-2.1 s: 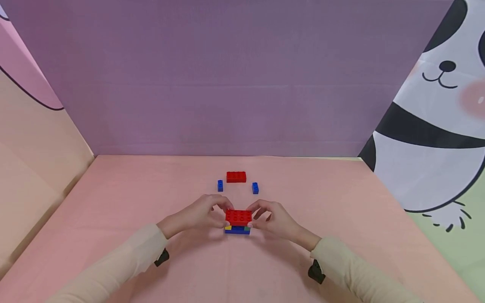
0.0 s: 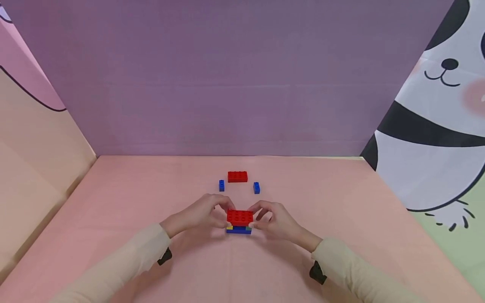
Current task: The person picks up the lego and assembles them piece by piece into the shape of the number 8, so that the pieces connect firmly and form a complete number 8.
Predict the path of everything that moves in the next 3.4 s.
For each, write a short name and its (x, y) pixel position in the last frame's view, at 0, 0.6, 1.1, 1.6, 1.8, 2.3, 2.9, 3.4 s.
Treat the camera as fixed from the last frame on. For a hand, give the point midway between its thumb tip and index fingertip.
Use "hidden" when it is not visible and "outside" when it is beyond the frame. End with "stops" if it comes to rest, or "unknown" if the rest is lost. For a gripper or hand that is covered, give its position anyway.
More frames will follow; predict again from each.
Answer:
left hand: (242, 216) (242, 216) (242, 215) (241, 214) (240, 208) (238, 193) (231, 183) (231, 181)

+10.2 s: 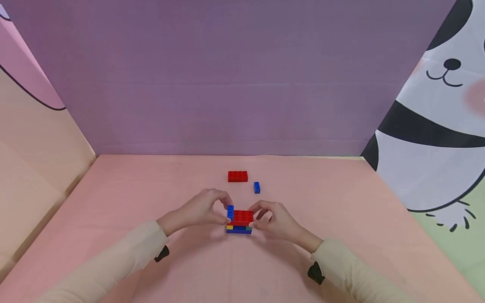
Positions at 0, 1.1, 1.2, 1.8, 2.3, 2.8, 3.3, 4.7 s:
right hand: (259, 215) (258, 215) (258, 215) (258, 215) (258, 215) (258, 211) (262, 195) (266, 185)

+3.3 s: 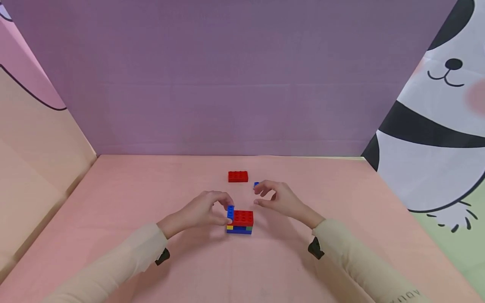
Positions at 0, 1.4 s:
right hand: (262, 195) (266, 185)

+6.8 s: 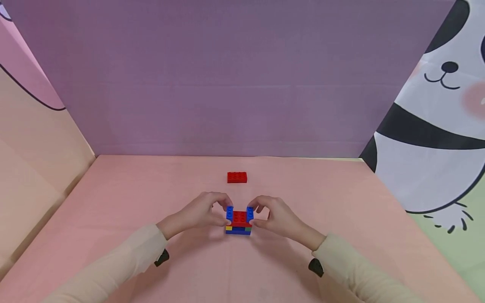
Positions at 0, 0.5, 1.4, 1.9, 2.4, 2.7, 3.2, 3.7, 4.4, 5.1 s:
left hand: (241, 214) (241, 214) (241, 214) (241, 214) (241, 215) (241, 214) (242, 215) (241, 215) (241, 214) (241, 197)

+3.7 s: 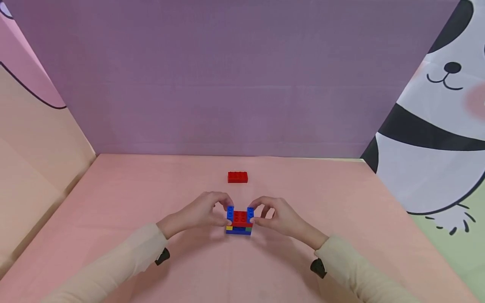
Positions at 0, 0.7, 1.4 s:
left hand: (241, 215) (242, 213) (242, 196)

